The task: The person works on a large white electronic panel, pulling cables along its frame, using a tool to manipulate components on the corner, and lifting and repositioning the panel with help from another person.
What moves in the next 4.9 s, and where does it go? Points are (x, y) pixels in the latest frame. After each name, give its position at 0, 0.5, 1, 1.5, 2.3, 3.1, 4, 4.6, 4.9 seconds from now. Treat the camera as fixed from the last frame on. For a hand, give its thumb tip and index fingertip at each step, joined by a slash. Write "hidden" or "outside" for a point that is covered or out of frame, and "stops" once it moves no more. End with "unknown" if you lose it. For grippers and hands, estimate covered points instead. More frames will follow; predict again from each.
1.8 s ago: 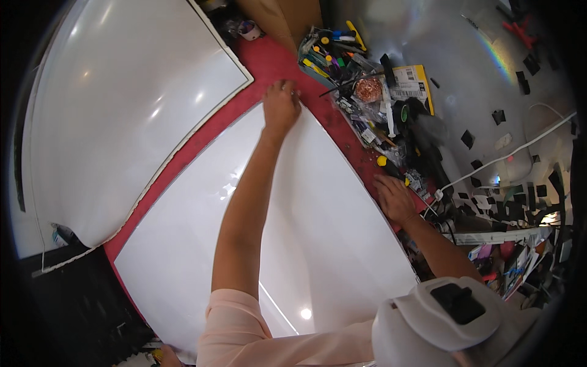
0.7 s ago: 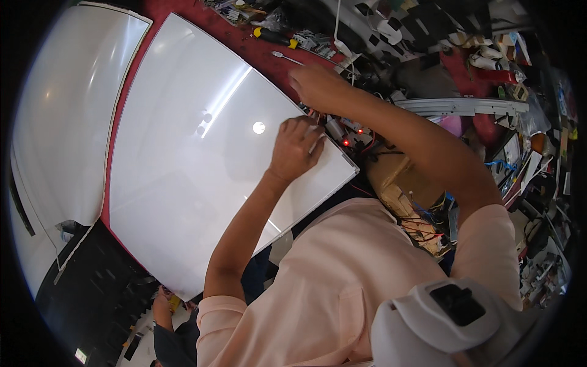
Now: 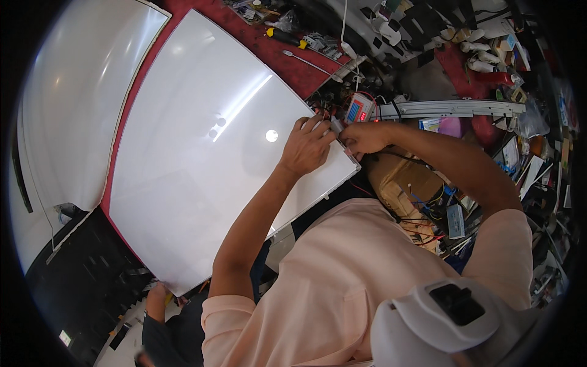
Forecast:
large white glossy panel: (218, 154) (217, 151) (217, 149) (214, 150) (230, 168) (225, 180) (203, 164) (197, 164) (198, 172)
left hand: (323, 143)/(333, 133) (326, 144)/(332, 134) (339, 143)/(334, 131) (339, 146)/(332, 137) (304, 218)/(315, 219) (290, 224)/(291, 218) (250, 239)/(256, 233) (232, 265)/(235, 260) (227, 264)/(230, 259)
right hand: (346, 153)/(344, 153) (348, 155)/(342, 153) (350, 157)/(347, 153) (349, 157)/(348, 151) (354, 167)/(341, 137) (351, 158)/(342, 134) (332, 89)/(340, 89) (331, 110)/(337, 88) (329, 137)/(338, 117)

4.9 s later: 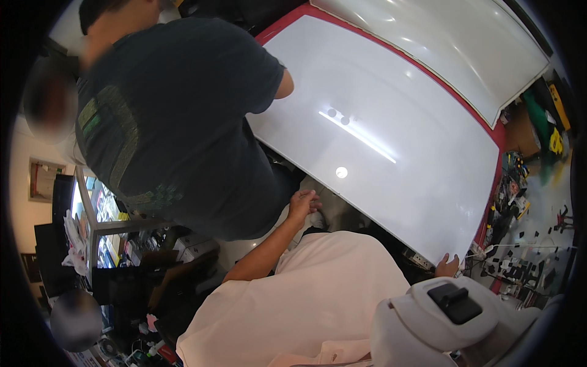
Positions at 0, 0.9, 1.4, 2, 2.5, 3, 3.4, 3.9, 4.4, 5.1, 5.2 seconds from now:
large white glossy panel: (371, 138) (426, 154) (452, 159) (454, 157) (463, 154) (466, 156) (467, 155) (470, 155) (466, 157) (458, 148) (457, 147)
left hand: (315, 190)/(314, 191) (416, 166)/(410, 168) (489, 151)/(488, 146) (491, 140)/(484, 138) (495, 142)/(488, 137) (496, 150)/(489, 142) (495, 152)/(490, 142) (493, 153)/(489, 142) (490, 155)/(488, 142) (474, 124)/(468, 120) (474, 124)/(468, 120)
right hand: (449, 256)/(458, 256) (480, 211)/(482, 210) (484, 193)/(487, 191) (490, 159)/(488, 159) (494, 163)/(494, 158) stops

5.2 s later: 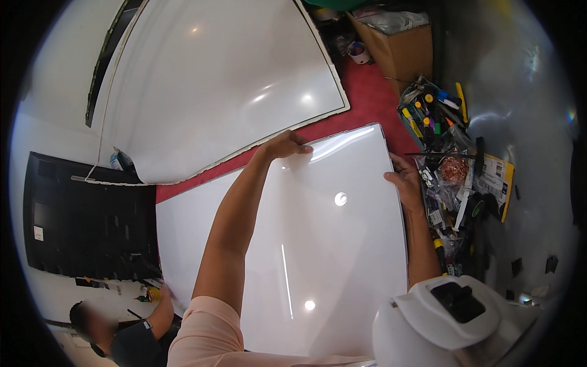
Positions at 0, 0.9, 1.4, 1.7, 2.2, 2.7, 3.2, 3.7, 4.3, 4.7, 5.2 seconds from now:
large white glossy panel: (289, 237) (301, 236) (303, 238) (305, 238) (303, 241) (308, 238) (313, 238) (314, 239) (316, 240) (312, 243) (308, 238)
left hand: (312, 149)/(302, 153) (370, 127)/(364, 130) (373, 143)/(361, 136) (372, 145)/(360, 135) (374, 146)/(375, 123) (374, 123)/(373, 121) (370, 123)/(367, 115) (370, 124)/(364, 122) (370, 123)/(364, 122) (370, 125)/(365, 123) (363, 123)/(357, 109)
right hand: (386, 174)/(384, 154) (385, 169)/(382, 155) (382, 171)/(380, 155) (382, 173)/(380, 155) (388, 168)/(381, 157) (389, 168)/(381, 157) (375, 171)/(381, 155) (376, 165)/(374, 156) (370, 171)/(373, 156) (381, 162)/(377, 158) (377, 169)/(375, 159)

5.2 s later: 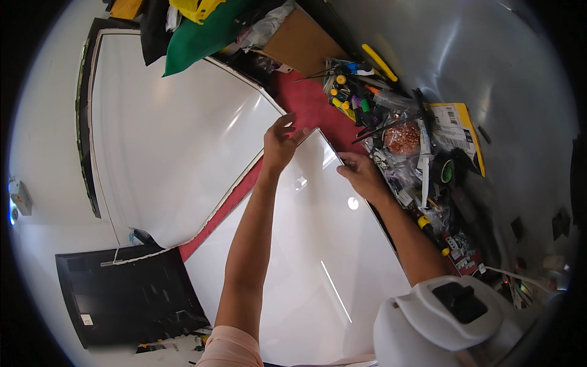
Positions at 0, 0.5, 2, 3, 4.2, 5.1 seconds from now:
large white glossy panel: (295, 257) (291, 259) (275, 287) (331, 296) (336, 276) (329, 305)
left hand: (305, 131)/(297, 119) (314, 145)/(310, 146) (297, 347)/(297, 347) (304, 347)/(312, 343) (306, 349)/(313, 347) (298, 355)/(311, 349)
right hand: (338, 168)/(334, 158) (342, 170)/(336, 157) (447, 195)/(455, 169) (458, 299)/(462, 285) (455, 319)/(458, 306) (463, 323)/(464, 311)

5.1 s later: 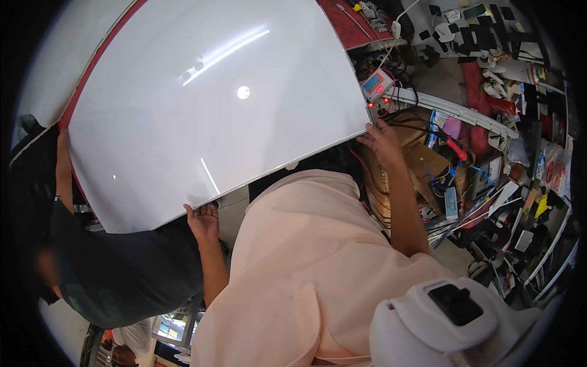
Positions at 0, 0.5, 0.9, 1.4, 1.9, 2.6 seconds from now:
large white glossy panel: (213, 101) (205, 91) (173, 109) (180, 99) (189, 85) (174, 108)
left hand: (183, 203)/(197, 196) (197, 200)/(206, 197) (191, 202)/(210, 188) (252, 211)/(251, 213) (208, 199)/(209, 205) (160, 149)/(160, 148)
right hand: (368, 123)/(365, 116) (370, 121)/(369, 113) (390, 101)/(392, 96) (354, 59)/(366, 52) (344, 62)/(357, 50) outside

